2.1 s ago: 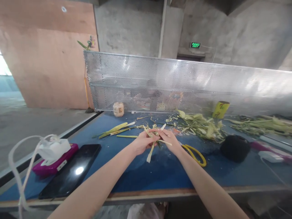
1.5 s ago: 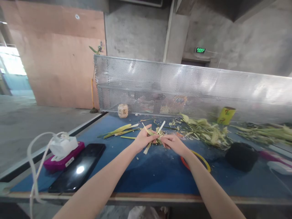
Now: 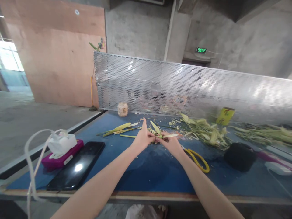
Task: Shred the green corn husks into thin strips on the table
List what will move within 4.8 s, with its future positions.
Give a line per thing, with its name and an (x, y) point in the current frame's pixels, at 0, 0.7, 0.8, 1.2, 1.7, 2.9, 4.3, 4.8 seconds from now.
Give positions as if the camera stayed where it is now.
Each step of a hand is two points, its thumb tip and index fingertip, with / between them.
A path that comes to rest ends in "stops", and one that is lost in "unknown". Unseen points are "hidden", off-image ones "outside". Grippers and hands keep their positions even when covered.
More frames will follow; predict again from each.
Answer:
left hand: (158, 138)/(143, 119) (162, 140)/(153, 124) (162, 139)/(149, 122) (160, 131)/(143, 121) (155, 128)/(141, 121) (161, 135)/(153, 124) (161, 136)/(157, 125) (158, 136)/(148, 116)
right hand: (157, 138)/(158, 140) (161, 132)/(162, 137) (162, 131)/(162, 135) (161, 132)/(161, 138) (157, 135)/(156, 140) (164, 133)/(161, 138) (163, 137)/(167, 146) (162, 137)/(160, 132)

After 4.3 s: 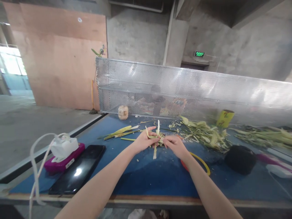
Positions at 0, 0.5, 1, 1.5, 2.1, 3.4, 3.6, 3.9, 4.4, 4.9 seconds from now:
left hand: (162, 139)/(157, 127) (158, 139)/(148, 119) (160, 144)/(153, 124) (162, 143)/(157, 128) (164, 146)/(163, 140) (161, 138)/(154, 125) (161, 141)/(151, 126) (157, 136)/(148, 127) (158, 137)/(150, 125) (158, 137)/(149, 127)
right hand: (163, 140)/(168, 149) (163, 140)/(160, 135) (162, 139)/(159, 134) (161, 138)/(162, 137) (164, 136)/(165, 135) (160, 137)/(161, 136) (162, 137)/(166, 132) (163, 139)/(160, 136) (161, 138)/(159, 139) (158, 142)/(156, 142)

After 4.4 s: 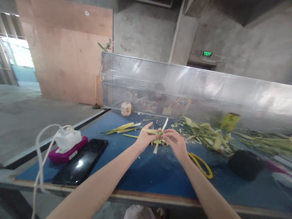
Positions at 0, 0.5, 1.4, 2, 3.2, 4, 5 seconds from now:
right hand: (165, 137)/(163, 138) (161, 140)/(159, 140) (164, 135)/(172, 131) (165, 137)/(164, 134) (167, 136)/(168, 130) (165, 138)/(166, 137) (165, 140)/(162, 140)

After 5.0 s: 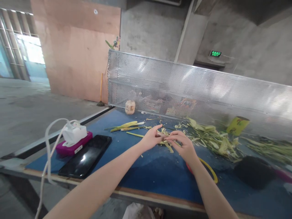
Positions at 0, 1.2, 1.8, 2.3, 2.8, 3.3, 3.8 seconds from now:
left hand: (166, 138)/(162, 125) (166, 136)/(162, 126) (165, 136)/(163, 127) (165, 136)/(164, 128) (168, 143)/(165, 124) (168, 142)/(166, 123) (166, 139)/(160, 115)
right hand: (169, 140)/(166, 140) (170, 139)/(167, 140) (169, 138)/(166, 137) (167, 139)/(166, 140) (169, 138)/(173, 133) stops

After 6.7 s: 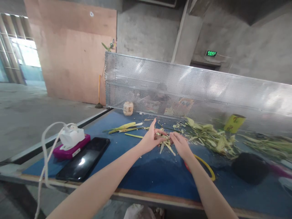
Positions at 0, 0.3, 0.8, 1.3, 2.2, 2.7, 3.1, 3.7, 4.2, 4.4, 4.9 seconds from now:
small bunch of pale green corn husk strips: (166, 141) (166, 141) (166, 141) (162, 139) (163, 140) (163, 139) (165, 139) (166, 137) (166, 140) (165, 142) (160, 138)
left hand: (166, 139)/(155, 118) (167, 142)/(159, 120) (167, 145)/(166, 122) (164, 143)/(162, 122) (161, 133)/(157, 120) (167, 148)/(160, 129) (168, 150)/(161, 129) (168, 138)/(159, 123) (168, 142)/(163, 123) (169, 144)/(165, 125) (164, 137)/(155, 122)
right hand: (170, 134)/(170, 140) (167, 136)/(170, 144) (170, 137)/(172, 143) (163, 141)/(163, 139) (164, 139)/(165, 146) (165, 138)/(164, 136) (167, 136)/(164, 136) (168, 135)/(167, 138) (170, 135)/(169, 139) (170, 135)/(169, 139) (165, 139)/(165, 146)

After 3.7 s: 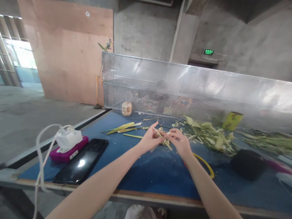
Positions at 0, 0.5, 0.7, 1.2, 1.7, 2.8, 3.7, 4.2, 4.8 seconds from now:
left hand: (166, 138)/(158, 122) (167, 141)/(161, 123) (168, 144)/(163, 125) (162, 136)/(153, 122) (162, 133)/(156, 122) (163, 137)/(158, 122) (163, 133)/(149, 117) (162, 134)/(155, 115) (164, 140)/(153, 119)
right hand: (167, 135)/(165, 138) (169, 134)/(168, 138) (168, 135)/(168, 138) (163, 139)/(163, 146) (166, 139)/(165, 146) (165, 139)/(165, 144) (161, 137)/(159, 131) (161, 137)/(160, 140) (163, 138)/(163, 134)

